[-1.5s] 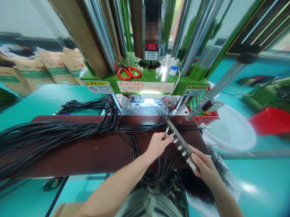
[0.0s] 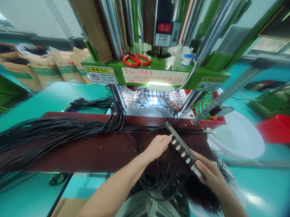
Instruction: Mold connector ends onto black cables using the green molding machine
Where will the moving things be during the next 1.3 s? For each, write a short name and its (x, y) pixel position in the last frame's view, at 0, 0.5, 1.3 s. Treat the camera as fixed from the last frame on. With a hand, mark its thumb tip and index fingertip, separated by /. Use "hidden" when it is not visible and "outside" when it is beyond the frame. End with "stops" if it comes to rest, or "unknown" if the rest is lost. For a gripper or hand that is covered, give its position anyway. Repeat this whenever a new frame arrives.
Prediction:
metal connector fixture bar: (183, 147) (182, 148) (191, 142)
bunch of black cables: (161, 178) (158, 179) (164, 162)
left hand: (171, 136)/(165, 146) (170, 135)/(166, 147) (165, 134)/(163, 128)
right hand: (196, 159)/(189, 151) (195, 163)/(187, 152) (201, 152)/(195, 146)

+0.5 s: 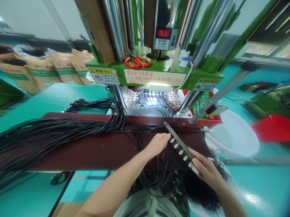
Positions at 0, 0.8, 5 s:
metal connector fixture bar: (181, 145) (189, 140) (185, 136)
bunch of black cables: (159, 175) (164, 159) (164, 137)
bunch of black cables: (161, 108) (161, 108) (155, 109)
left hand: (170, 133)/(166, 145) (164, 133)/(163, 127) (164, 109)/(164, 111)
right hand: (193, 159)/(186, 149) (199, 148)/(194, 143) (172, 91)/(174, 97)

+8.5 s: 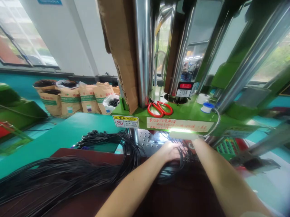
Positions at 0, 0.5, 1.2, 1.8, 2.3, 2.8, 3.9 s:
left hand: (181, 144)/(182, 145) (166, 136)/(163, 133) (163, 134)/(161, 132) (163, 134)/(164, 133) (170, 137)/(169, 136) (169, 135)/(169, 137) (171, 138)/(169, 131)

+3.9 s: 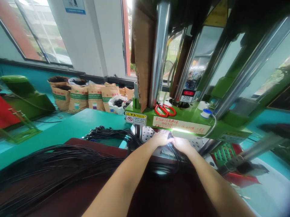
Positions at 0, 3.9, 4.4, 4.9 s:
bunch of black cables: (174, 160) (180, 173) stops
right hand: (172, 138)/(171, 135) outside outside (241, 186)/(236, 185)

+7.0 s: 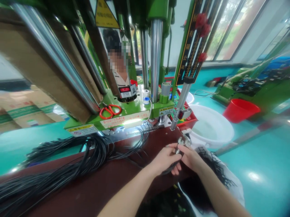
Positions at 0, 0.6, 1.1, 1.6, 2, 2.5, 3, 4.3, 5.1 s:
bunch of black cables: (171, 165) (176, 163) (193, 166) (189, 158) (177, 159) (164, 184) (163, 180) (157, 182) (157, 184)
left hand: (181, 156)/(181, 159) (177, 146)/(175, 149) (202, 151)/(200, 156) (200, 142)/(195, 140) (168, 169)/(158, 165) (173, 164)/(173, 164) (174, 152)/(176, 160) (172, 151)/(167, 154) (168, 147)/(167, 152)

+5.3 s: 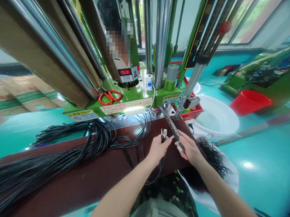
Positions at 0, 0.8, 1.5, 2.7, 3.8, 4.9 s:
metal connector fixture bar: (173, 128) (171, 129) (171, 133) (171, 131) (168, 133) (168, 135)
left hand: (173, 137)/(168, 141) (167, 133)/(165, 139) (162, 130)/(162, 136) unknown
right hand: (179, 135)/(175, 130) (178, 137)/(173, 131) (175, 138)/(171, 133) (178, 138)/(172, 133) (177, 140)/(172, 132) (178, 141)/(171, 134)

